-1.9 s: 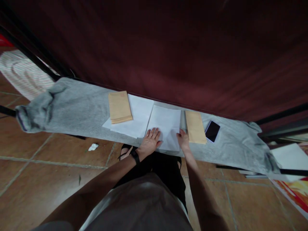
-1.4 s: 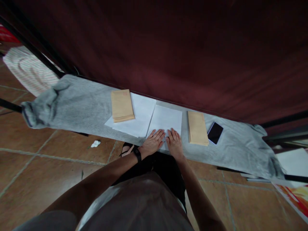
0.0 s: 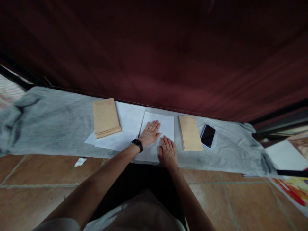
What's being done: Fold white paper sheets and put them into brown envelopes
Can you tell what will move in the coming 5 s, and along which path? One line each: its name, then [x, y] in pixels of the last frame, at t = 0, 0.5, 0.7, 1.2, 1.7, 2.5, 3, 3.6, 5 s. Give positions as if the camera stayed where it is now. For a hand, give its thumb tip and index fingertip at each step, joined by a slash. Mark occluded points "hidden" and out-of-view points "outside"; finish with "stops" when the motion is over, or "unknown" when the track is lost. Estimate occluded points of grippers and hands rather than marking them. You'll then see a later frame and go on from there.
left hand: [160, 134]/[160, 125] [160, 125]/[159, 116] [160, 125]/[160, 117] [155, 146]/[157, 138] [153, 150]/[154, 139] [155, 159]/[157, 148] [152, 156]/[154, 145] [157, 141]/[159, 131] [159, 122]/[160, 116]
right hand: [160, 148]/[161, 139] [160, 148]/[161, 138] [159, 148]/[161, 138] [162, 143]/[162, 135] [160, 146]/[162, 136] [162, 150]/[165, 141] [160, 152]/[162, 142] [160, 139]/[162, 131] [162, 122]/[163, 116]

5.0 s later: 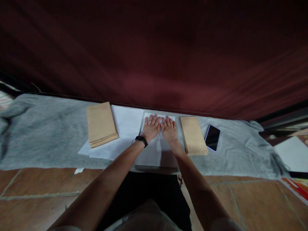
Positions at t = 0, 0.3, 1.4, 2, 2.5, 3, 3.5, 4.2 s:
left hand: [159, 125]/[159, 118] [159, 125]/[158, 117] [160, 155]/[162, 145] [156, 164]/[160, 153] stops
right hand: [162, 125]/[163, 118] [163, 124]/[165, 117] [162, 149]/[162, 139] [166, 162]/[168, 151] [172, 156]/[173, 146] [163, 152]/[164, 142] [156, 136]/[155, 128] [161, 131]/[162, 123]

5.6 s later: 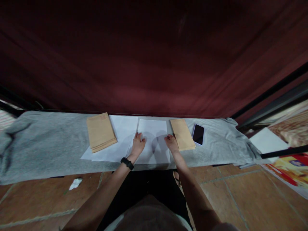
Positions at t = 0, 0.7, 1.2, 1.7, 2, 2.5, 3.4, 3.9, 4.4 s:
white paper sheet: [153, 140] [153, 141] [157, 138] [157, 121] [156, 133] [159, 148] [153, 142] stops
left hand: [143, 140]/[143, 134] [144, 141]/[143, 135] [145, 135]/[144, 135] [142, 121]/[140, 118] [139, 132]/[138, 130] [137, 145]/[139, 142] [141, 140]/[140, 133] [139, 140]/[139, 133] [158, 163]/[159, 151]
right hand: [166, 138]/[165, 138] [164, 139]/[163, 141] [170, 136]/[169, 135] [173, 123]/[173, 119] [173, 134]/[173, 132] [179, 144]/[178, 141] [170, 141]/[169, 136] [160, 152]/[160, 144] [160, 153]/[159, 145]

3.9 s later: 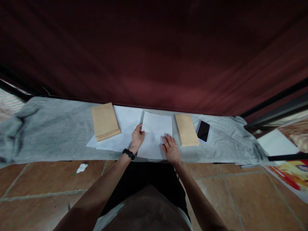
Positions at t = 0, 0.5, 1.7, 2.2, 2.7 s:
white paper sheet: [155, 135] [156, 135] [155, 140] [158, 146] [159, 146]
left hand: [143, 132]/[142, 125] [160, 156]/[162, 145] [144, 164]/[154, 158] [136, 164]/[145, 161] [134, 160]/[146, 156]
right hand: [163, 146]/[163, 138] [163, 147]/[162, 138] [172, 163]/[165, 158] [177, 167]/[168, 160] [175, 163]/[169, 158]

